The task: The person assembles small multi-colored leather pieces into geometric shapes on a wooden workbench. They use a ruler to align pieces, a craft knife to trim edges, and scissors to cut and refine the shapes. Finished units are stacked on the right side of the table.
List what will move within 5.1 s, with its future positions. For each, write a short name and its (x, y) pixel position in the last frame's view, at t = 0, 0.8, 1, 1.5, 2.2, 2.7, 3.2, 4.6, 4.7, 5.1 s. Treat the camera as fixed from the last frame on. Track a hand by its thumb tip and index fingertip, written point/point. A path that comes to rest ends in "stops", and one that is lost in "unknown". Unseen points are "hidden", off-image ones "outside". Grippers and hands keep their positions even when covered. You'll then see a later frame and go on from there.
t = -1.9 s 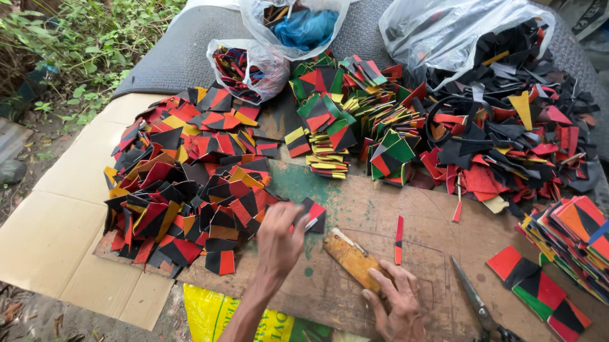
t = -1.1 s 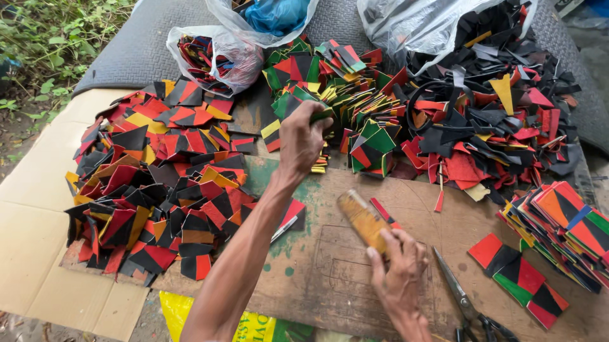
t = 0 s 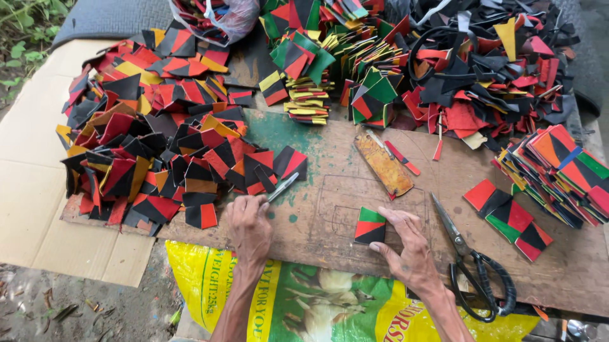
black leather piece with crimson wedge: (291, 164) (307, 145) (342, 231) (343, 237) (302, 199) (305, 200) (364, 222) (409, 232) stops
left hand: (265, 204)/(264, 199) (302, 135)/(305, 131) (322, 185)/(337, 167) (339, 244)/(316, 206) (291, 246)/(291, 243) (304, 212)/(287, 182) (360, 224)/(354, 186) (347, 213)/(347, 200) stops
right hand: (374, 248)/(382, 212) (375, 246)/(388, 207) (372, 246)/(387, 206) (375, 250)/(387, 211) (386, 240)/(392, 213) (386, 240)/(393, 213) (390, 237)/(396, 212) (411, 254)/(431, 229) stops

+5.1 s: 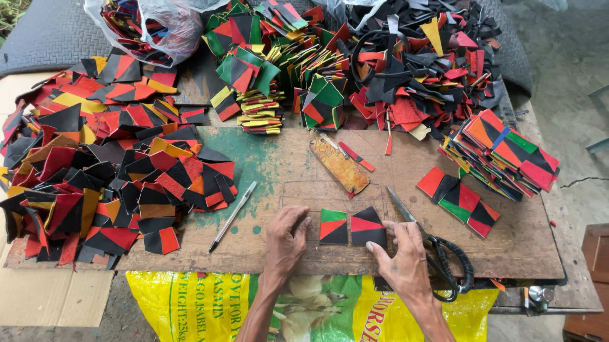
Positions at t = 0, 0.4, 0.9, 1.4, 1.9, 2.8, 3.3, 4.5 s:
black leather piece with crimson wedge: (368, 228) (379, 227) (325, 229) (318, 229) stops
left hand: (308, 220)/(306, 209) (307, 218)/(308, 207) (307, 230)/(311, 222) (300, 228)/(301, 221) (294, 226)/(290, 216) (313, 213)/(313, 206) (288, 217)/(290, 205) (310, 209)/(311, 200)
right hand: (371, 246)/(386, 223) (381, 244)/(385, 226) (352, 243)/(347, 235) (346, 244)/(344, 233) (347, 245)/(343, 228) (348, 243)/(338, 226) stops

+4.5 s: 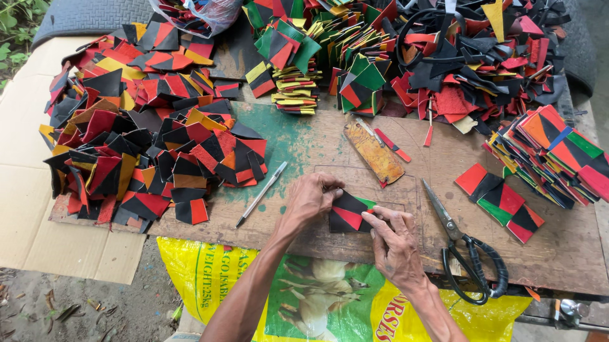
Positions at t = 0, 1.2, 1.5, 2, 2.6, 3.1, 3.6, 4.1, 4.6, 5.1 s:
black leather piece with crimson wedge: (348, 214) (312, 215) (331, 224) (342, 241) (349, 235) (311, 227) (274, 218) stops
black tapered leather piece: hidden hidden hidden hidden (299, 245) (286, 220) (331, 212) (335, 218) (397, 216) (404, 215)
left hand: (339, 193)/(341, 184) (297, 226)/(298, 220) (310, 240)/(312, 233) (333, 251)/(339, 256) (307, 250)/(313, 249) (287, 219)/(289, 205) (321, 229)/(319, 190) (336, 233)/(346, 192) (390, 237)/(408, 194) (393, 234)/(411, 196)
right hand: (376, 231)/(366, 213) (392, 224)/(386, 213) (380, 236)/(376, 221) (344, 255)/(341, 248) (342, 237)/(339, 228) (367, 235)/(368, 212) (364, 235)/(364, 212) (368, 232)/(371, 209) (422, 233)/(423, 221) (419, 233)/(420, 221)

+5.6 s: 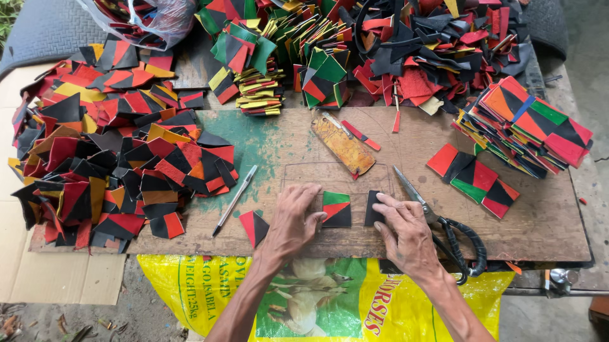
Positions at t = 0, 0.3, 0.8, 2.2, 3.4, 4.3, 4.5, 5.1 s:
red and black patchwork leather piece: hidden hidden hidden hidden (265, 195) (288, 202) stops
left hand: (323, 215)/(318, 184) (331, 226)/(322, 188) (330, 228)/(323, 192) (237, 233)/(232, 224) (243, 215)/(241, 208) (271, 226)/(268, 207) stops
right hand: (379, 225)/(376, 207) (375, 229)/(371, 207) (375, 230)/(371, 211) (380, 222)/(381, 206) (385, 225)/(385, 211) (393, 223)/(391, 208) stops

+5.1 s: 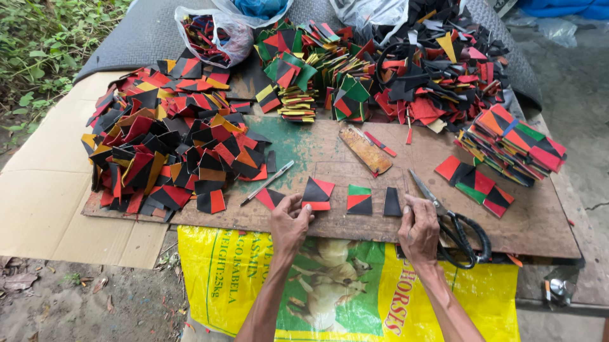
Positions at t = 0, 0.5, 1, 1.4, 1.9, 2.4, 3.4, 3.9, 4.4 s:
rusty yellow metal ruler plate: (365, 150) (365, 150) (365, 150) (378, 145) stops
red and black patchwork leather piece: (318, 194) (309, 194) (285, 185) (276, 183) stops
green, brown and orange leather piece: hidden hidden hidden hidden (361, 106) (338, 188) (354, 197) (374, 198) (376, 199)
slim silver craft knife blade: (360, 134) (360, 134) (360, 134) (374, 133) (371, 130) (367, 134) stops
left hand: (309, 204)/(302, 195) (296, 199)/(293, 193) (278, 179)/(266, 173) (364, 119)/(357, 122) (356, 113)/(350, 118) (328, 177)/(333, 176) (347, 183)/(350, 183) (367, 183)/(367, 184) (369, 189)/(365, 185)
right hand: (409, 207)/(407, 196) (408, 207)/(407, 194) (393, 163)/(395, 151) (379, 159)/(384, 142) (380, 157)/(385, 140) (399, 176)/(398, 167) (393, 200)/(391, 188) (391, 212)/(391, 191) (387, 211)/(384, 192)

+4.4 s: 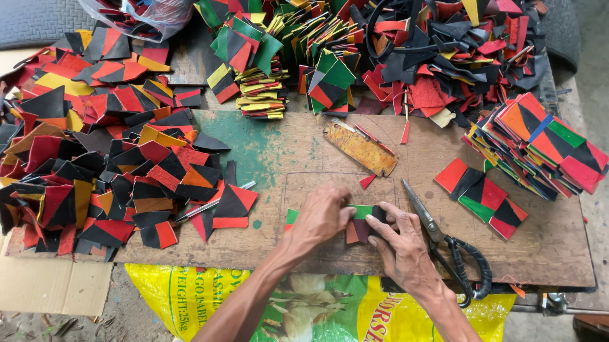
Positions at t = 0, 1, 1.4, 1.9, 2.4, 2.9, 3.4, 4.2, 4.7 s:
green, red and black leather piece: (295, 224) (299, 235) (294, 242) (270, 229) stops
black leather piece with orange wedge: hidden (195, 182) (195, 182) (195, 182) (194, 180) (315, 227) (325, 226) (329, 227) (316, 213)
left hand: (350, 210)/(346, 203) (301, 226)/(297, 210) (296, 234)/(293, 217) (236, 210)/(215, 190) (196, 190)/(175, 177) (300, 228)/(299, 221) (306, 221)/(309, 213) (323, 233)/(316, 211) (296, 199)/(297, 171)

